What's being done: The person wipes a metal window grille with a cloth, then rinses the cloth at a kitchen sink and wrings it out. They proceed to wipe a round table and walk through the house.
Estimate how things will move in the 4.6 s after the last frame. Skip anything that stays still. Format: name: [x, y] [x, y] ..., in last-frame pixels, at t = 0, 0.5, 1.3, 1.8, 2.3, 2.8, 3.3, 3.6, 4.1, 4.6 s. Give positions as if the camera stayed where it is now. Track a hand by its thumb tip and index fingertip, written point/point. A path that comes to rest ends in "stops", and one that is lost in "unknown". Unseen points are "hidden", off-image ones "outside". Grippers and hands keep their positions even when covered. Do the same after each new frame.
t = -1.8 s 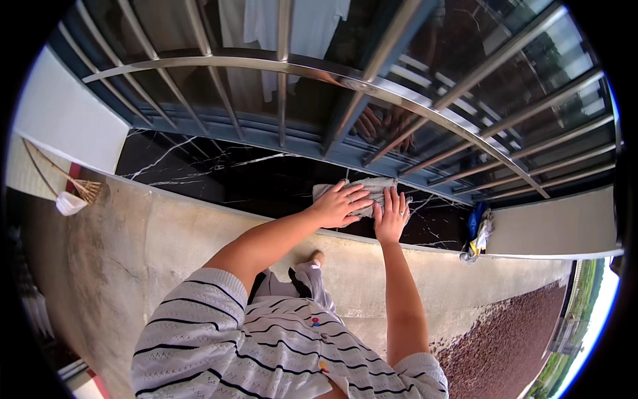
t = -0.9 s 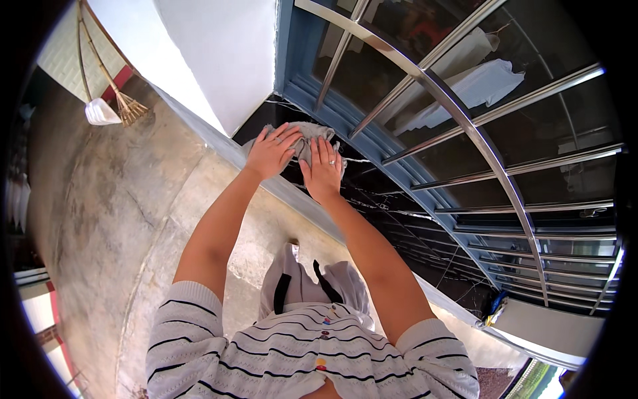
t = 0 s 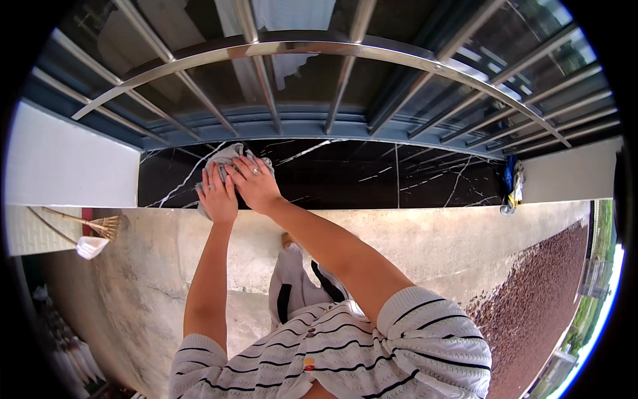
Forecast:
grey cleaning cloth: [233, 170] [429, 175] [460, 182] [428, 177] [475, 177] [440, 188] [469, 200] [491, 234] [532, 236] [558, 241]
left hand: [230, 178]/[219, 164] [423, 190]/[429, 168] [451, 193]/[464, 180] [409, 202]/[424, 180] [469, 184]/[482, 170] [425, 203]/[439, 186] [453, 205]/[467, 195] [489, 233]/[498, 224] [535, 236]/[537, 230] [560, 242]/[563, 238]
right hand: [237, 184]/[229, 166] [433, 185]/[440, 168] [458, 195]/[469, 184] [427, 185]/[432, 168] [480, 176]/[484, 174] [437, 193]/[445, 185] [467, 202]/[471, 199] [500, 230]/[500, 226] [537, 235]/[534, 233] [556, 242]/[556, 240]

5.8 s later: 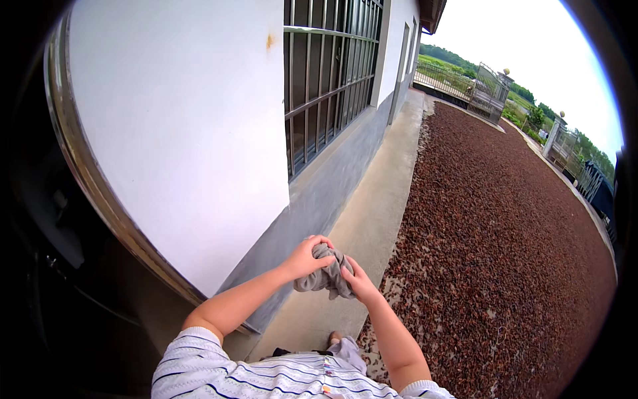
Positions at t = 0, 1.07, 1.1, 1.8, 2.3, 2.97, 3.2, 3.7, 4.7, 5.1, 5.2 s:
grey cleaning cloth: [327, 272] outside outside [303, 1] [294, 15] [307, 23] [304, 25] [312, 30] [320, 27] stops
left hand: [329, 258]/[330, 246] outside outside outside [282, 19]/[283, 0] [300, 21]/[299, 17] [306, 25]/[311, 17] [301, 36]/[317, 26] [320, 3]/outside [318, 28]/[318, 20] [318, 28]/[318, 21]
right hand: [339, 266]/[337, 257] outside outside outside [302, 23]/[304, 14] [317, 20]/[312, 18] [312, 29]/[310, 23] [314, 37]/[319, 31] [328, 12]/[332, 4] [327, 31]/[327, 28] [327, 31]/[328, 28]

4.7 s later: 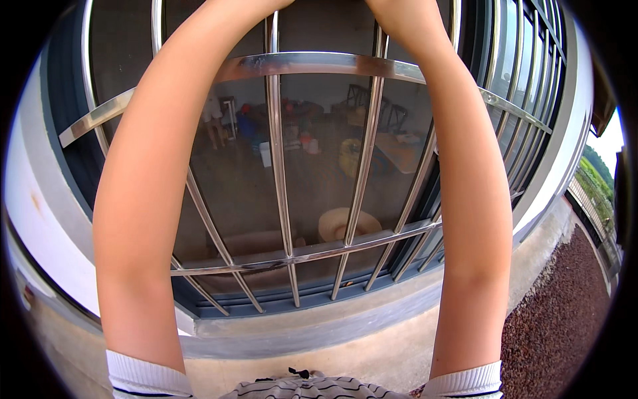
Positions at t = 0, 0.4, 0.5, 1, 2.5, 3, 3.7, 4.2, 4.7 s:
grey cleaning cloth: [306, 42] [337, 38] [336, 38] [349, 51] [419, 68] [184, 57] [145, 74] [406, 63] [506, 97]
left hand: outside [298, 45]/[309, 18] [297, 48]/[305, 22] [296, 51]/[303, 33] [375, 85]/[428, 41] [134, 94]/[144, 41] [157, 87]/[137, 52] [386, 79]/[417, 45] [492, 101]/[515, 92]
right hand: outside [356, 55]/[375, 46] [354, 57]/[374, 48] [362, 67]/[383, 63] [423, 97]/[436, 74] [189, 99]/[196, 54] [184, 94]/[174, 74] [429, 92]/[427, 79] [509, 121]/[516, 106]

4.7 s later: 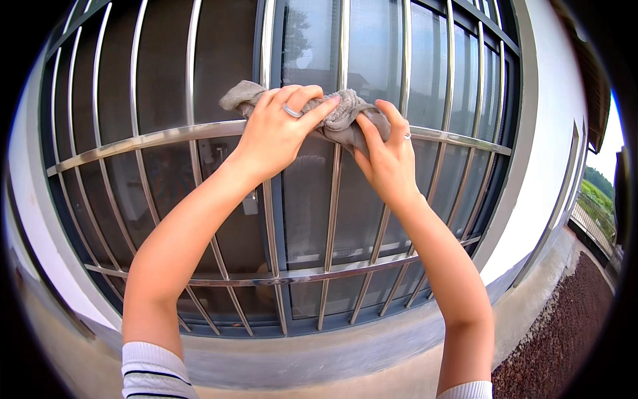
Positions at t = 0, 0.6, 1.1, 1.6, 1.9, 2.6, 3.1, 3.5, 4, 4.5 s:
grey cleaning cloth: [331, 113] [317, 42] outside outside outside [478, 29] [436, 45] [487, 112] [470, 130] [455, 135]
left hand: [306, 126]/[335, 100] [291, 43]/[300, 30] outside outside outside [473, 17]/[480, 8] [473, 32]/[483, 27] [485, 104]/[483, 95] [479, 148]/[485, 139] [438, 144]/[451, 135]
right hand: [362, 144]/[359, 119] [335, 46]/[339, 28] outside outside outside [487, 29]/[487, 21] [492, 54]/[492, 38] [497, 120]/[493, 101] [497, 152]/[492, 138] [458, 151]/[460, 131]

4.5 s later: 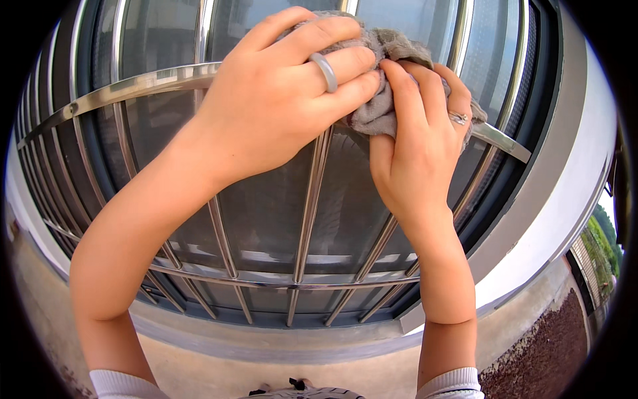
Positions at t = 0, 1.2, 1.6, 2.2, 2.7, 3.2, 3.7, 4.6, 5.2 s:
grey cleaning cloth: [377, 75] [345, 165] [323, 261] [357, 282] [426, 186] [379, 270] [398, 268] [356, 281] [282, 288]
left hand: [327, 91]/[357, 72] [323, 194]/[351, 170] [306, 278]/[315, 266] [341, 288]/[362, 285] [419, 186]/[428, 168] [364, 284]/[374, 270] [373, 275]/[391, 270] [337, 298]/[350, 290] [254, 307]/[268, 298]
right hand: [395, 116]/[391, 66] [371, 212]/[376, 174] [335, 289]/[338, 270] [378, 297]/[379, 282] [440, 198]/[475, 177] [396, 277]/[403, 265] [418, 282]/[428, 266] [373, 298]/[376, 277] [306, 307]/[298, 292]

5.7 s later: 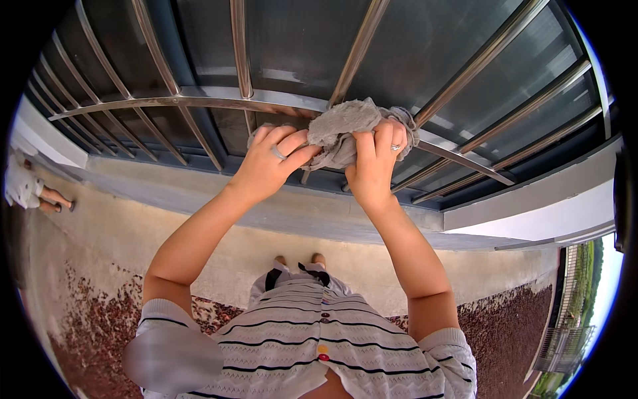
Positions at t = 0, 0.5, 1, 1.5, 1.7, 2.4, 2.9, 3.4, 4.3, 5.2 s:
grey cleaning cloth: [341, 135] [307, 173] [307, 187] [379, 193] [415, 167] [374, 197] [433, 192] [410, 203] [283, 104] hidden
left hand: [296, 157]/[311, 148] [301, 179]/[296, 161] [285, 195]/[289, 186] [354, 201]/[374, 194] [399, 181]/[420, 178] [360, 206]/[374, 200] [413, 203]/[435, 196] [400, 211]/[418, 205] [267, 118]/[285, 100] unknown
right hand: [353, 148]/[346, 129] [309, 188]/[305, 176] [318, 200]/[313, 190] [398, 213]/[397, 197] [426, 189]/[432, 177] [386, 207]/[386, 198] [439, 205]/[443, 192] [418, 214]/[418, 205] [327, 146]/[308, 115] unknown

